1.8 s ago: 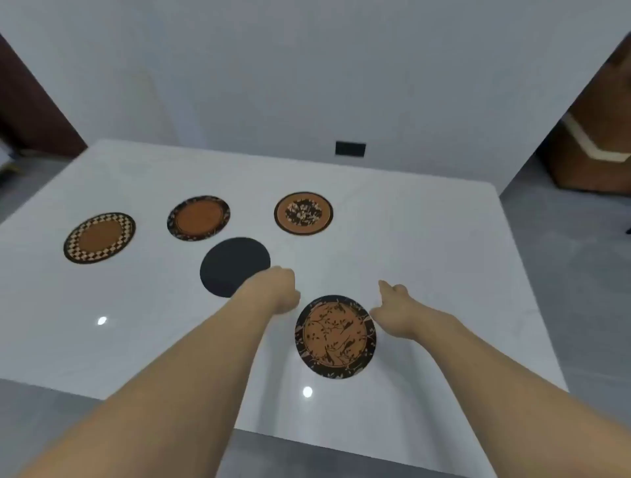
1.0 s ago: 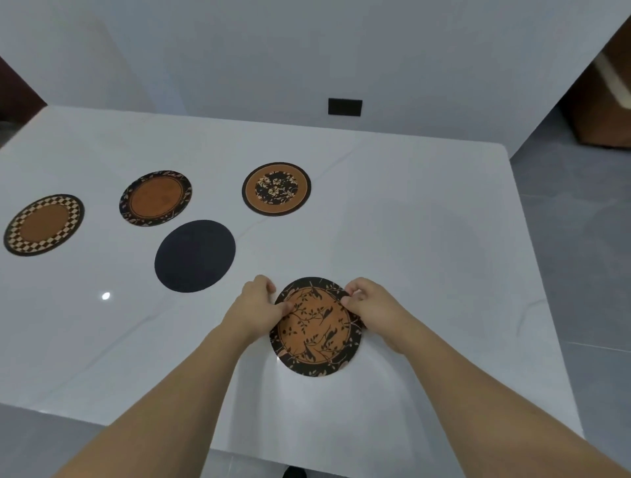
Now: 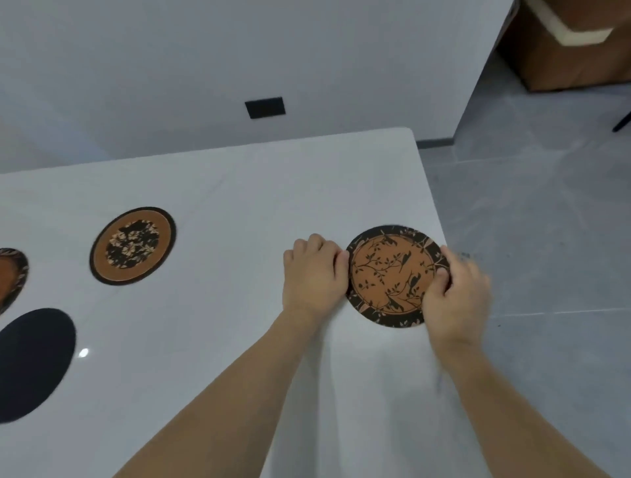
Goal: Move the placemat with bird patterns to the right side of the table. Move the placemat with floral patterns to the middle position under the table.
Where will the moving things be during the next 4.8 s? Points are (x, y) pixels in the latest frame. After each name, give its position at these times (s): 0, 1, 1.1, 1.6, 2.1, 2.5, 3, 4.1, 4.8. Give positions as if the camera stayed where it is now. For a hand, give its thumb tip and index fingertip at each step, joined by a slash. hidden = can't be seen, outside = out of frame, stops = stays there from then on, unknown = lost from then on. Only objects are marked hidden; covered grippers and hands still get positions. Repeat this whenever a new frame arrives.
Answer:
brown placemat with floral center: (133, 245) (133, 245) (133, 245) (133, 245) (133, 245) (133, 245) (133, 245) (127, 245) (175, 232)
left hand: (341, 250)/(338, 262) (347, 251)/(341, 262) (348, 252)/(343, 262) (351, 251)/(348, 262) (353, 254)/(349, 262) (350, 253)/(346, 264) (350, 255)/(342, 267) (97, 234)/(90, 240) (145, 213)/(135, 216)
right hand: (445, 271)/(447, 249) (453, 264)/(452, 253) (452, 265)/(452, 251) (450, 267)/(454, 246) (456, 266)/(454, 246) (460, 269)/(448, 251) (446, 266)/(445, 257) (161, 231)/(160, 234) (217, 214)/(217, 223)

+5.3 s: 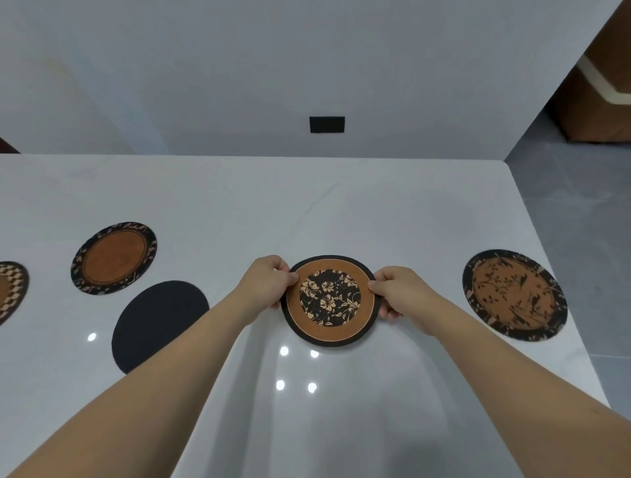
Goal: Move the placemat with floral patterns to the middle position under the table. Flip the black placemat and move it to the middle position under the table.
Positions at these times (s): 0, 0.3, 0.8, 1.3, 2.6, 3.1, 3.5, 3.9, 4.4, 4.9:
brown placemat with floral center: (330, 300) (330, 372) outside outside outside stops
black-backed placemat with cream-rimmed rose face: (156, 320) (156, 320) (156, 320) (156, 320) (156, 320) (156, 320) (156, 320) (153, 325) (147, 332) (83, 339)
left hand: (294, 274)/(288, 275) (290, 340)/(284, 343) (297, 461)/(288, 466) (296, 469)/outside (265, 447)/(246, 453) outside (13, 353)/(34, 334) (126, 323)/(135, 294) (125, 333)/(128, 304) (63, 326)/(66, 314)
right hand: (371, 282)/(374, 288) (376, 362)/(377, 368) outside outside (336, 453)/(337, 445) (33, 391)/(79, 343) (158, 353)/(194, 332) (169, 353)/(198, 330) (167, 358)/(194, 329) (134, 359)/(127, 347)

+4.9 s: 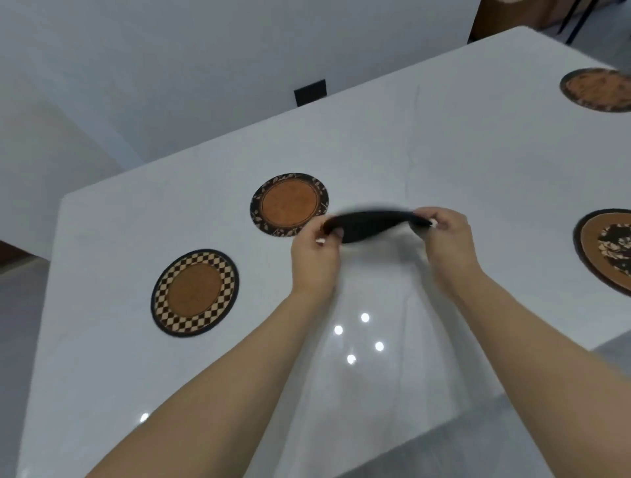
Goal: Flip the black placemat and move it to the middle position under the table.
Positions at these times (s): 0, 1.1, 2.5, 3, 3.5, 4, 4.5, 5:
black-backed placemat with cream-rimmed rose face: (373, 224) (317, 403) (317, 405) (317, 405) (313, 411) stops
left hand: (336, 233)/(343, 215) (256, 379)/(264, 376) (253, 386)/(264, 380) (252, 385)/(261, 384) outside unknown
right hand: (415, 226)/(407, 217) (358, 376)/(359, 370) (355, 379)/(373, 376) (359, 377)/(375, 378) (126, 451)/(165, 339) unknown

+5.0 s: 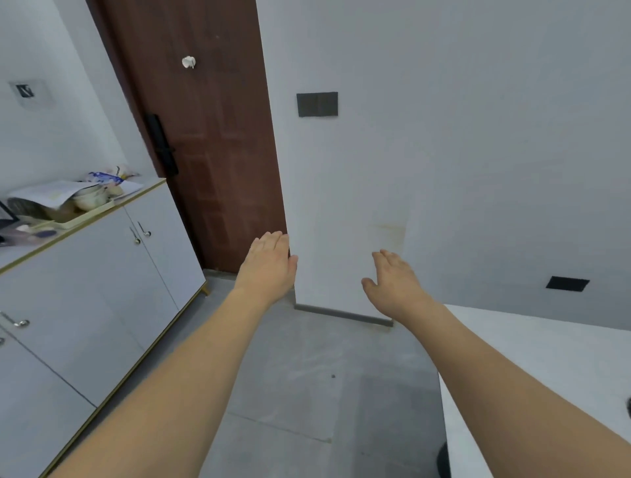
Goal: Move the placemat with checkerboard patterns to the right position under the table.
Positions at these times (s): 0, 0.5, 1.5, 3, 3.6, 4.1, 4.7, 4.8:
checkerboard-rimmed placemat: (629, 407) (629, 407) (629, 407) (629, 407) (601, 443) (601, 445) (591, 395) (592, 372)
left hand: (293, 255)/(284, 234) (289, 192)/(286, 179) (413, 178)/(421, 172) outside (623, 452)/outside (618, 458)/outside (619, 412)/outside (620, 390)/outside
right hand: (366, 277)/(376, 251) (342, 209)/(353, 196) (427, 199)/(441, 197) (598, 324)/(618, 349) (571, 451)/(552, 466) (562, 451)/(563, 469) (561, 414)/(573, 436) (564, 392)/(573, 407)

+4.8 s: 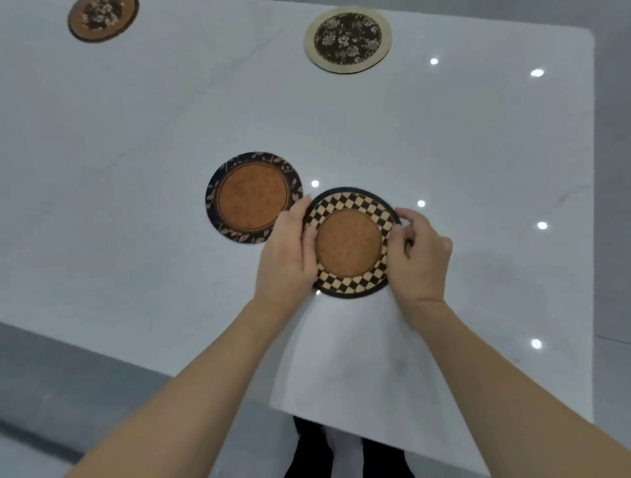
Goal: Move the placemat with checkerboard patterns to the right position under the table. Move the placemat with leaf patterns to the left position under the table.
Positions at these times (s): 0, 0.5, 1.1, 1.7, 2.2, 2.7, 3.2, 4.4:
checkerboard-rimmed placemat: (349, 242) (286, 326) (287, 352) (288, 353) (288, 351) (287, 349) (285, 346) (283, 340)
left hand: (310, 225)/(306, 196) (246, 299)/(253, 278) (248, 315)/(251, 307) (249, 317)/(252, 308) (244, 316)/(251, 309) (239, 316)/(247, 309) (239, 313)/(246, 308) (230, 191)/(215, 169)
right hand: (402, 226)/(392, 211) (337, 301)/(331, 275) (332, 309)/(331, 306) (333, 311)/(333, 308) (333, 310)/(332, 308) (331, 311)/(332, 306) (329, 312)/(331, 307) (290, 194)/(297, 170)

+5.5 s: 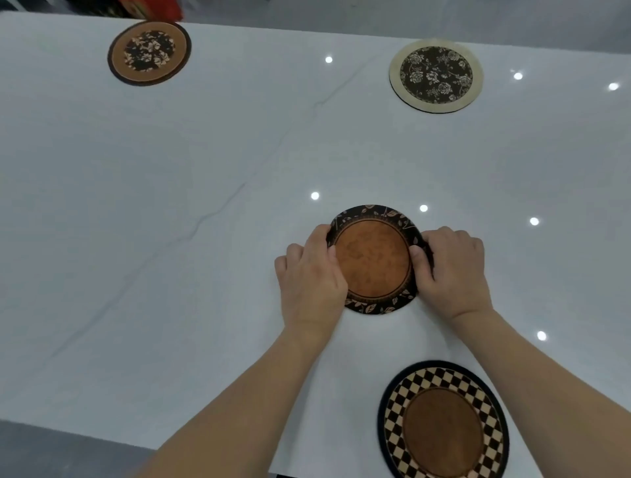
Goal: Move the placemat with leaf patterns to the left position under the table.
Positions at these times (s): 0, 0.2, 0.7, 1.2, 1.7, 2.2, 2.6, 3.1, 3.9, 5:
leaf-rimmed brown placemat: (373, 259) (367, 262) (86, 355) (58, 361) (49, 360) (40, 362) (37, 362) (29, 365) (31, 363) (35, 363)
left hand: (327, 248)/(327, 229) (320, 247)/(319, 228) (37, 342)/(45, 333) (7, 337)/(15, 342) (4, 331)/(7, 340) outside outside outside outside outside
right hand: (417, 247)/(420, 251) (414, 242)/(415, 253) (142, 307)/(155, 326) (116, 322)/(137, 328) (112, 332)/(131, 334) (100, 333)/(119, 332) (96, 329)/(112, 336) (96, 332)/(115, 341) (105, 331)/(122, 336) (113, 331)/(126, 333)

